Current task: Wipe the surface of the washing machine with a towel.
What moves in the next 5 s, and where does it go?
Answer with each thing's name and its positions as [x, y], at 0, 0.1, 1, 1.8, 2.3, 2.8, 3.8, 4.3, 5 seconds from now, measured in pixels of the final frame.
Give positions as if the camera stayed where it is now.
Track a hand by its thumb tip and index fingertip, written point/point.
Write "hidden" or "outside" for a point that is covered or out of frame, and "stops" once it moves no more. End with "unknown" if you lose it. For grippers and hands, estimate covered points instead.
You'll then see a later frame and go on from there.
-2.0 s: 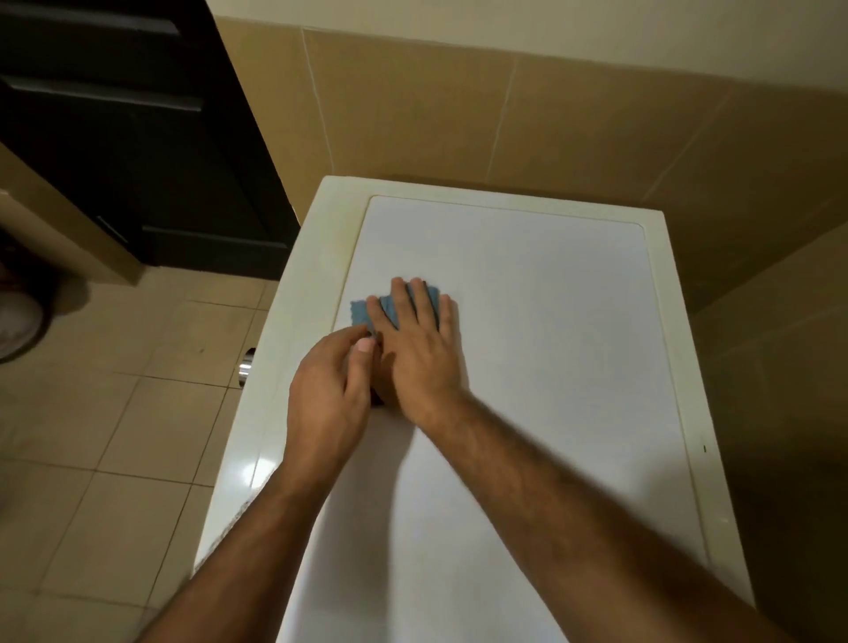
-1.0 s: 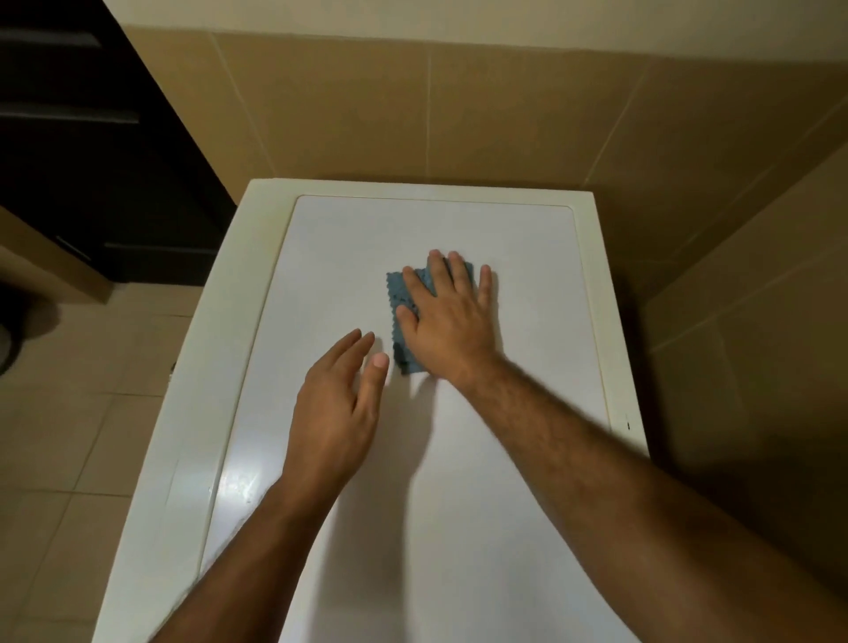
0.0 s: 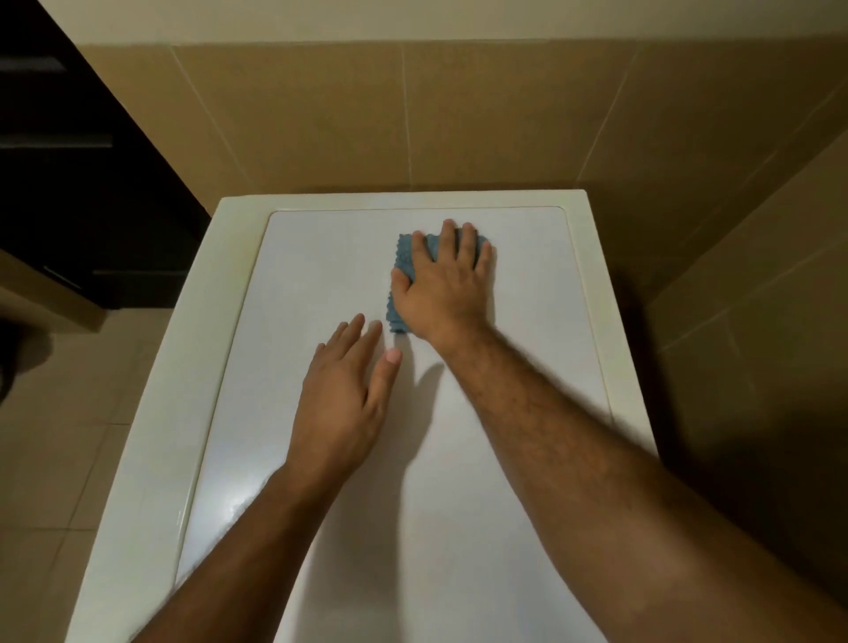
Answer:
blue towel: [437, 281] [420, 292] [498, 229] [350, 232] [288, 243] [266, 282] [200, 511] outside [405, 550]
left hand: [392, 349]/[380, 316] [396, 328]/[389, 295] [318, 262]/[315, 240] [198, 247]/[214, 226] [198, 253]/[208, 231] [171, 281]/[183, 260] [6, 521]/[40, 536] [21, 591]/[81, 536] outside/[55, 553]
right hand: [399, 270]/[422, 233] [383, 291]/[397, 245] [466, 215]/[501, 183] [315, 220]/[349, 182] [250, 235]/[278, 197] [227, 280]/[258, 234] [147, 540]/[164, 456] outside/[166, 642] [388, 536]/[383, 527]

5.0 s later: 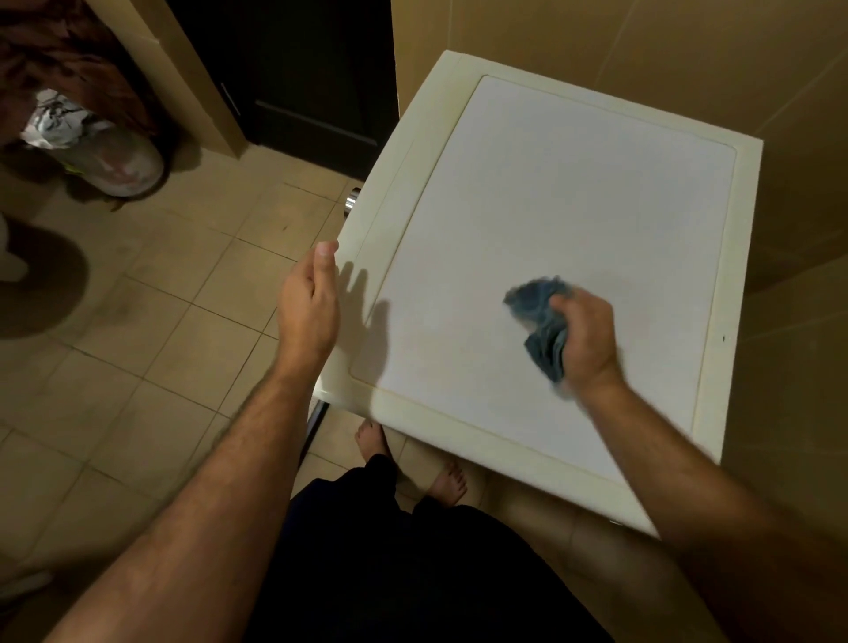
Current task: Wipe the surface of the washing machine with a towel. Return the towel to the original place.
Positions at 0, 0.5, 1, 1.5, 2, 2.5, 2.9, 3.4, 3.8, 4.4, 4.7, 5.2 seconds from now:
blue towel: [546, 321] [459, 319] [348, 343] [356, 476] [594, 321] [460, 277] [353, 411] [231, 331] [38, 283] outside outside outside
left hand: [322, 243]/[333, 240] [241, 298]/[284, 291] [185, 341]/[246, 331] [201, 323]/[265, 315] [463, 349]/[466, 338] [441, 261]/[450, 266] [287, 262]/[323, 266] [133, 270]/[208, 289] [57, 305]/[63, 295] outside outside outside
right hand: [548, 300]/[526, 310] [457, 305]/[449, 281] [344, 316]/[328, 315] [343, 465]/[350, 460] [612, 295]/[616, 282] [449, 268]/[459, 230] [341, 409]/[332, 380] [239, 285]/[209, 290] [36, 226]/outside outside outside outside

